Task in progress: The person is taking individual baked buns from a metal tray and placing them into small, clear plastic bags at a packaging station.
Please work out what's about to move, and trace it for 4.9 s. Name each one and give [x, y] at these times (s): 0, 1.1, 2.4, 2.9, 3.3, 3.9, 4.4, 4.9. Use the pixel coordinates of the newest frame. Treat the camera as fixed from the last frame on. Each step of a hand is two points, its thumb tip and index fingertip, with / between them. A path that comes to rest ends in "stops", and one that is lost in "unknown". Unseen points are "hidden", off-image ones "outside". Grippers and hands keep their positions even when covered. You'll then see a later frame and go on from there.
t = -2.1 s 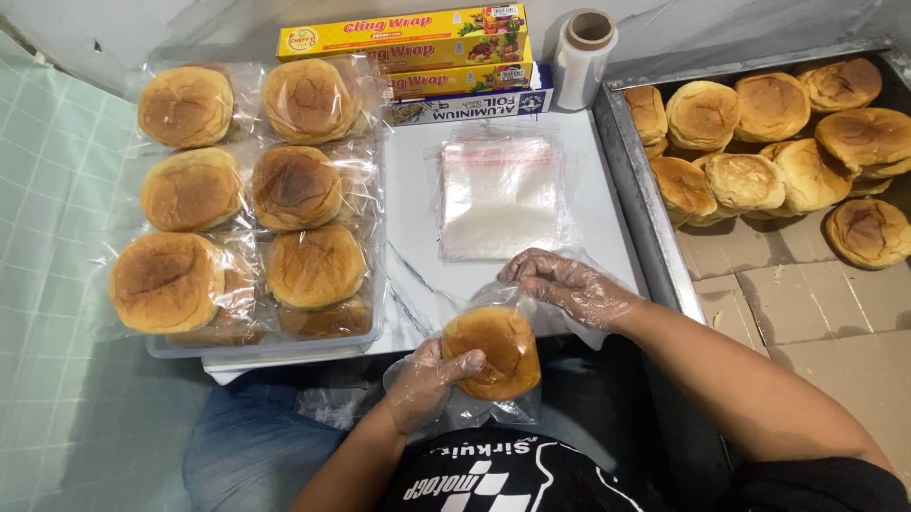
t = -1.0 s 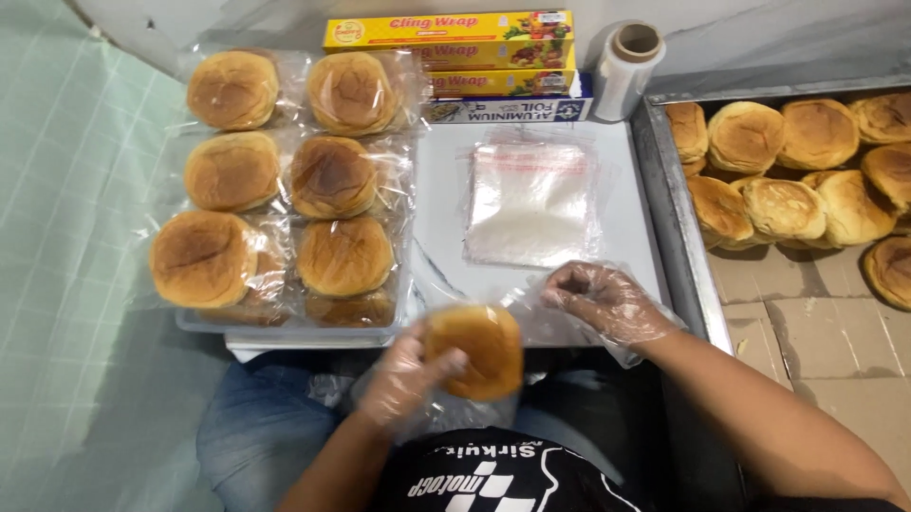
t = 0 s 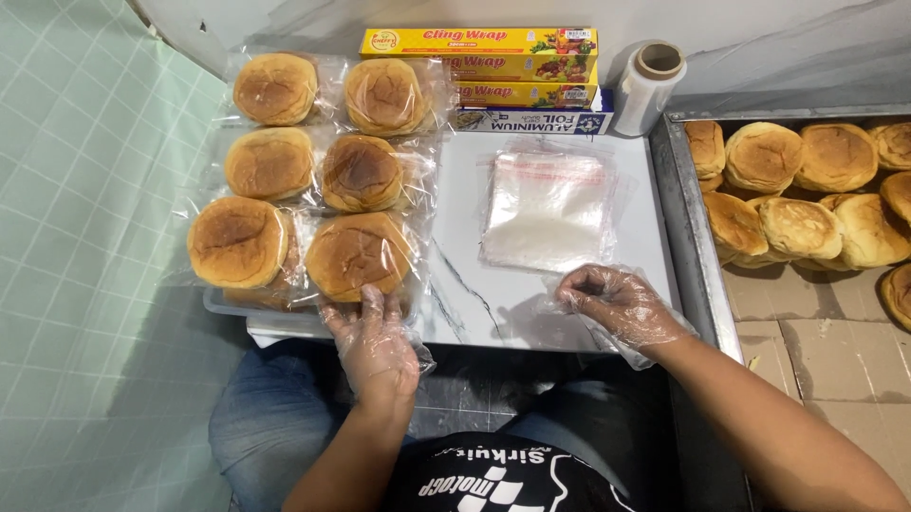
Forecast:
left hand: [371, 286]/[321, 283] [506, 362]/[505, 354] [604, 281]/[605, 214] [581, 244]/[546, 174] [563, 247]/[528, 175] [584, 246]/[547, 177] [570, 283]/[565, 241] [564, 260]/[563, 241]
right hand: [556, 291]/[556, 293] [551, 338]/[549, 339] [535, 296]/[529, 290] [508, 338]/[524, 340] [533, 315]/[549, 299] [526, 307]/[542, 320] [525, 333]/[539, 336] [524, 350]/[534, 343]

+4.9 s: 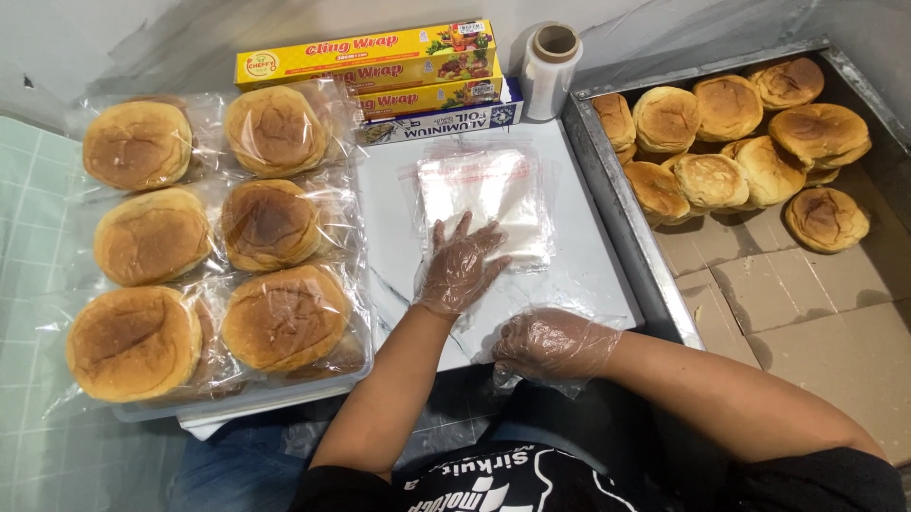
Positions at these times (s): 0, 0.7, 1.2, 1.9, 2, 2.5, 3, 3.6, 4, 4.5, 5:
clear plastic bag: [484, 210] [484, 214] [498, 220] [501, 223] [501, 224] [499, 232] [502, 234] stops
left hand: [508, 260]/[502, 239] [483, 242]/[486, 232] [452, 219]/[462, 219] [461, 218]/[457, 204] [464, 220]/[461, 205] [454, 221]/[452, 204] [460, 228]/[453, 210] [462, 228]/[459, 220] [468, 231]/[463, 222] [480, 223]/[465, 206] [467, 224]/[456, 213]
right hand: [490, 362]/[498, 351] [500, 315]/[494, 309] [551, 215]/[581, 173] [545, 244]/[552, 194] [537, 247]/[543, 200] [534, 250]/[535, 222] [533, 243]/[538, 221] [541, 237]/[552, 184] [539, 241]/[541, 201] [531, 245]/[541, 220] [536, 238]/[546, 200]

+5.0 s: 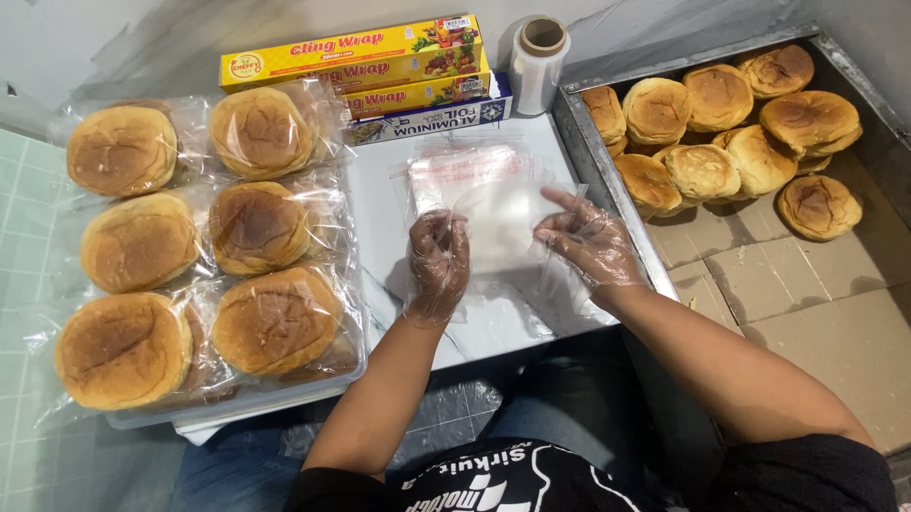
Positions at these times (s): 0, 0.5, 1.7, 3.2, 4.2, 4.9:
clear plastic bag: [498, 235] [494, 238] [513, 253] [514, 262] [527, 281] [525, 304]
left hand: [459, 222]/[447, 212] [452, 220]/[439, 211] [515, 273]/[520, 267] [442, 235]/[477, 258] [487, 230]/[499, 241] [507, 253]/[509, 255]
right hand: [529, 235]/[538, 196] [542, 233]/[544, 178] [531, 234]/[536, 203] [549, 231]/[555, 235] [595, 215]/[570, 236] [545, 309]/[531, 316]

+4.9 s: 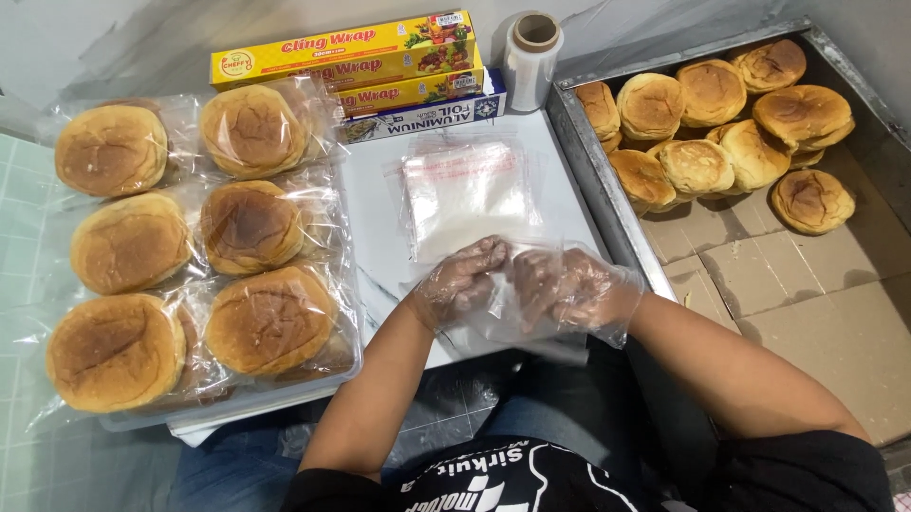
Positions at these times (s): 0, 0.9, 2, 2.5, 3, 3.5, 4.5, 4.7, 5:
round bun with cracked brown top: [813, 201] [813, 201] [813, 201] [819, 198] [854, 198] [719, 85] [529, 304] [516, 319] [511, 295]
clear plastic bag: [521, 299] [478, 370] [543, 275] [545, 286] [542, 284] [541, 287] [525, 325] [512, 333] [512, 300]
left hand: [502, 248]/[505, 250] [509, 315]/[528, 325] [517, 249]/[515, 257] [515, 255]/[516, 269] [509, 249]/[511, 265] [507, 254]/[510, 266] [504, 243]/[503, 247] [507, 239]/[508, 240] [477, 222]/[474, 225]
right hand: [541, 303]/[527, 310] [504, 432]/[478, 361] [863, 101]/[842, 102] [805, 202]/[871, 217] [884, 214]/[909, 230] [741, 104]/[806, 54] [547, 274]/[529, 258] [540, 284]/[521, 271] [534, 226]/[526, 225]

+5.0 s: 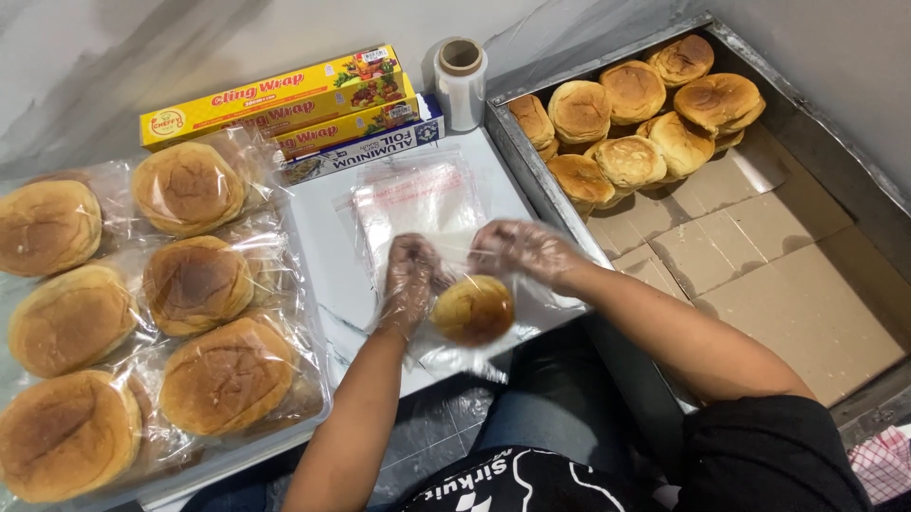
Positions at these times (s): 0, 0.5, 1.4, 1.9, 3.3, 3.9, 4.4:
round bun with cracked brown top: [473, 310] [461, 285] [491, 252] [454, 245] [470, 259] [454, 268] [465, 262]
clear plastic bag: [471, 316] [461, 291] [482, 250] [455, 241] [469, 249] [456, 258] [463, 257]
left hand: [427, 244]/[425, 248] [402, 235]/[404, 237] [445, 235]/[455, 233] [400, 222]/[417, 218] [429, 233]/[431, 226] [401, 229]/[421, 225] [413, 233]/[426, 225]
right hand: [479, 242]/[474, 241] [489, 245]/[483, 232] [521, 196]/[531, 163] [490, 245]/[488, 224] [496, 221]/[498, 195] [488, 231]/[490, 219] [489, 218]/[490, 217]

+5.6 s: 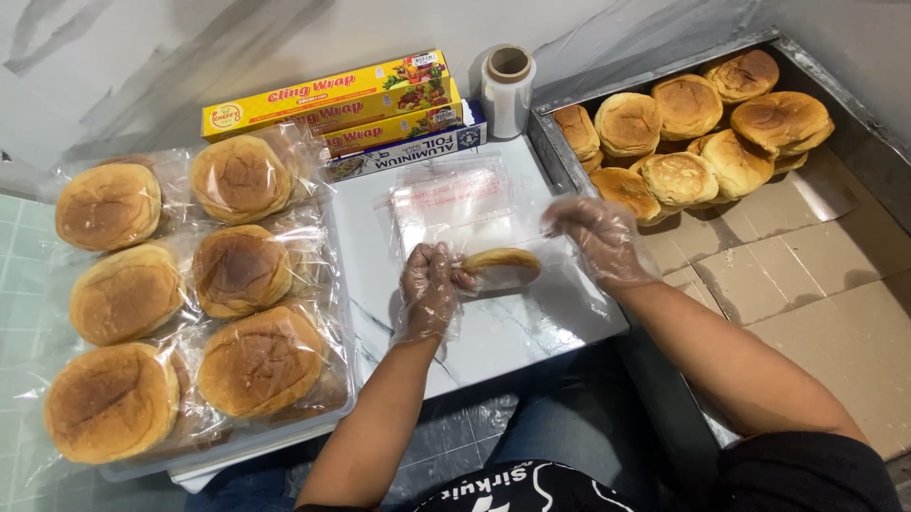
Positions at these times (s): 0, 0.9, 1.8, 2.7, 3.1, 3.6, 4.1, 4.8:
round bun with cracked brown top: [500, 266] [484, 275] [498, 271] [494, 271] [493, 273] [504, 293] [464, 445] [87, 296]
clear plastic bag: [500, 263] [487, 275] [494, 272] [494, 271] [493, 273] [504, 293] [475, 450] [100, 294]
left hand: [442, 240]/[455, 256] [434, 248]/[433, 265] [493, 260]/[468, 251] [461, 236]/[460, 242] [436, 233]/[451, 241] [456, 239]/[468, 244] [424, 399]/[417, 377] outside/[9, 299]
right hand: [553, 217]/[543, 207] [511, 293]/[519, 258] [529, 258]/[531, 245] [534, 228]/[540, 246] [532, 223]/[544, 247] [562, 190]/[550, 229] [556, 202]/[546, 247] [551, 198]/[551, 238]

